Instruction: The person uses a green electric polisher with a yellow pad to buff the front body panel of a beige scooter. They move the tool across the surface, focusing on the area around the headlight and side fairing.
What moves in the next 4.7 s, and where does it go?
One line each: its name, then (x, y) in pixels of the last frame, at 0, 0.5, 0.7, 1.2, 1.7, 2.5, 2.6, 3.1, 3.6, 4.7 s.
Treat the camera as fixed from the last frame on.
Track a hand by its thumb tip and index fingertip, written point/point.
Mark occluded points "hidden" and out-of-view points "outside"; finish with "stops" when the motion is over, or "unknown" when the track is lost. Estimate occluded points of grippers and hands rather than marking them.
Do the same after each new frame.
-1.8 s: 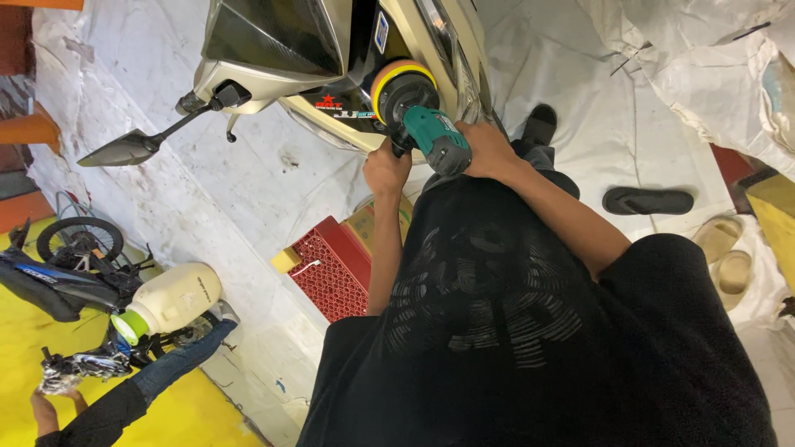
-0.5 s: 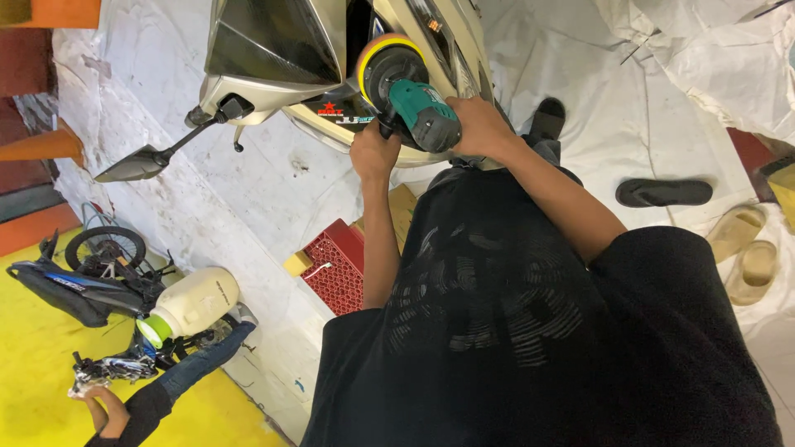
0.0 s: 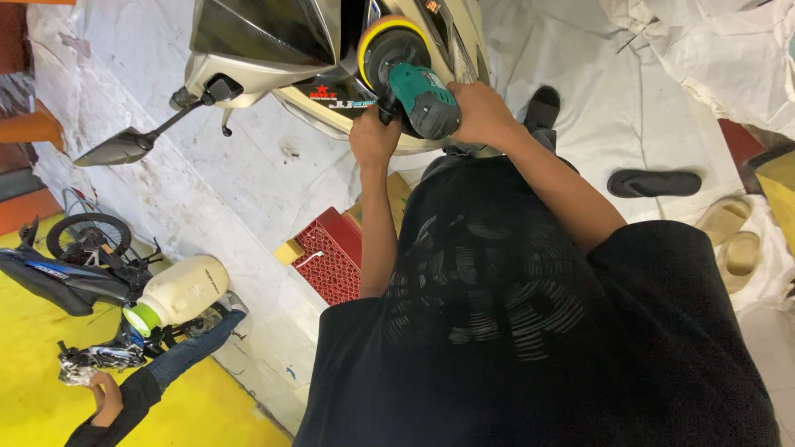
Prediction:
green electric polisher with yellow pad: (409, 81) (409, 86) (410, 90) (408, 98) (408, 99) (408, 100) (409, 96) (416, 89) stops
right hand: (434, 119)/(447, 104) (439, 134)/(452, 111) (441, 134)/(451, 112) (439, 138)/(449, 117) (427, 138)/(442, 125) (425, 144)/(440, 133) (428, 141)/(444, 132) (431, 136)/(443, 114) (432, 133)/(444, 118) (432, 133)/(443, 123)

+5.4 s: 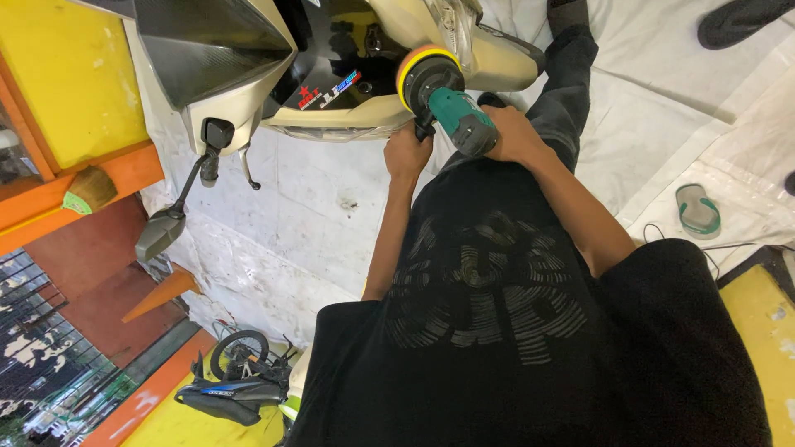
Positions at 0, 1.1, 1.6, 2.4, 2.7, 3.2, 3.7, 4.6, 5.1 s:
green electric polisher with yellow pad: (447, 104) (450, 106) (450, 108) (451, 112) (451, 114) (453, 115) (455, 117) (461, 122) (464, 122)
left hand: (426, 134)/(420, 134) (430, 135)/(420, 138) (429, 137)/(422, 142) (432, 142)/(425, 145) (432, 145)/(425, 145) (433, 145)/(427, 145) (435, 147)/(428, 148) (439, 151)/(431, 150) (440, 152)/(435, 150)
right hand: (473, 137)/(481, 125) (475, 144)/(483, 129) (475, 143)/(483, 128) (471, 143)/(480, 138) (470, 142)/(478, 133) (479, 150)/(483, 136) (478, 150)/(485, 140) (481, 152)/(487, 143) (480, 145)/(492, 142)

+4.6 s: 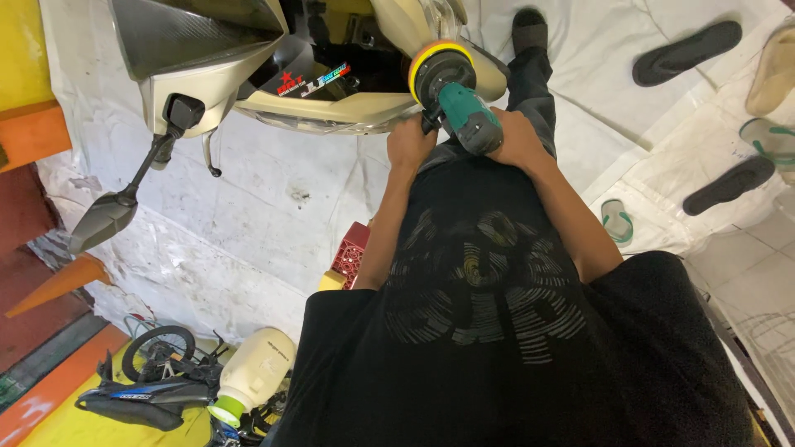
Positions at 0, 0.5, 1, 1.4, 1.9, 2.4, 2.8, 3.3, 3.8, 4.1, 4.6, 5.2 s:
left hand: (432, 130)/(423, 128) (433, 131)/(427, 128) (433, 134)/(428, 125) (433, 136)/(427, 131) (431, 141)/(427, 140) (442, 139)/(437, 135) (443, 139)/(438, 128) (444, 131)/(441, 135) (450, 130)/(444, 136) (461, 129)/(453, 131) stops
right hand: (478, 133)/(483, 123) (476, 125)/(489, 121) (471, 135)/(486, 124) (466, 146)/(483, 128) (466, 145)/(481, 130) (469, 142)/(485, 126) (463, 139)/(484, 124) (468, 134)/(485, 118) (460, 139)/(481, 119) (457, 142)/(478, 118) (453, 146)/(479, 123) (448, 149)/(473, 131)

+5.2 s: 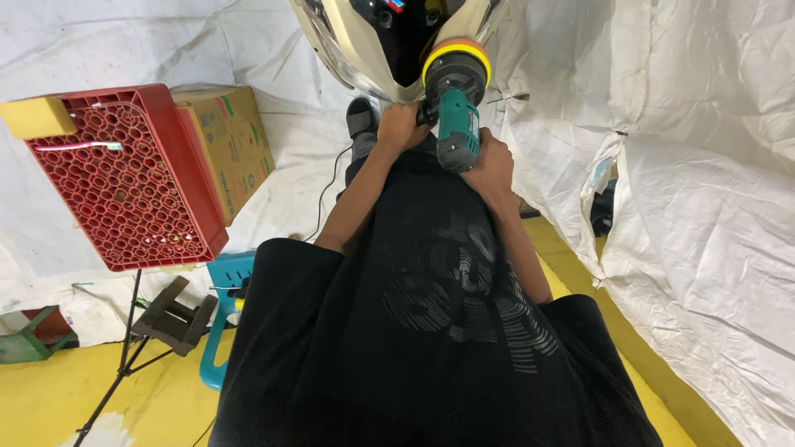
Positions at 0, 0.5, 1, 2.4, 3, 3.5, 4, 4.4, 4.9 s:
right hand: (456, 149)/(476, 146) (455, 152)/(475, 145) (459, 152)/(478, 148) (453, 155)/(472, 143) (451, 157)/(468, 146) (453, 154)/(466, 148) (459, 152)/(473, 143) (467, 149)/(481, 134) (477, 145)/(491, 131)

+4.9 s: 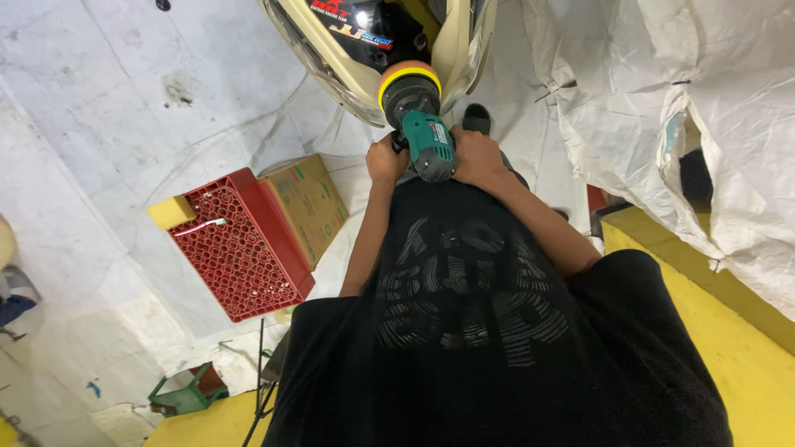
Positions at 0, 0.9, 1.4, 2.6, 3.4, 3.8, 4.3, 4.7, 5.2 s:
green electric polisher with yellow pad: (419, 123) (417, 111) (426, 101) (421, 104) (420, 103) stops
left hand: (403, 147)/(399, 147) (411, 133)/(404, 146) (420, 130)/(414, 139) (409, 132)/(403, 131) (403, 128)/(398, 132) (398, 126)/(393, 133) (399, 125)/(393, 132) (401, 125)/(399, 118) (399, 126)/(395, 112)
right hand: (441, 158)/(454, 143) (449, 144)/(461, 124) (464, 137)/(470, 116) (430, 147)/(451, 132) (428, 147)/(446, 133) (406, 149)/(439, 135) (417, 147)/(440, 133) stops

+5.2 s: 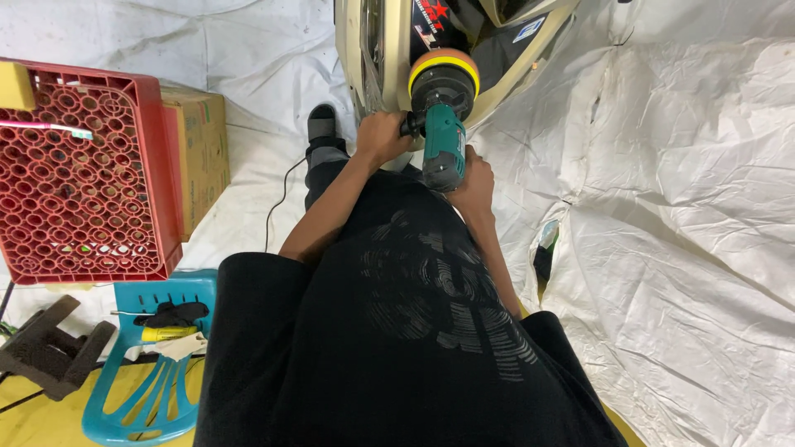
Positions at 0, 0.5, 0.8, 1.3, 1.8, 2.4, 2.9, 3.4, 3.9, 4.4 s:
green electric polisher with yellow pad: (443, 120) (443, 117) (443, 116) (443, 113) (443, 112) (444, 109) (446, 106) (444, 102) (444, 99) (443, 95)
left hand: (405, 132)/(405, 117) (406, 128)/(406, 115) (405, 128)/(403, 122) (404, 124)/(405, 114) (406, 124)/(405, 109) (406, 121)/(404, 106) (403, 118)/(400, 110) stops
right hand: (438, 164)/(457, 160) (437, 164)/(455, 161) (438, 165)/(456, 159) (439, 163)/(457, 158) (438, 159)/(458, 156) (440, 156)/(458, 153) (443, 154)/(460, 150) (443, 153)/(459, 146) (442, 149)/(461, 143) (442, 142)/(462, 137)

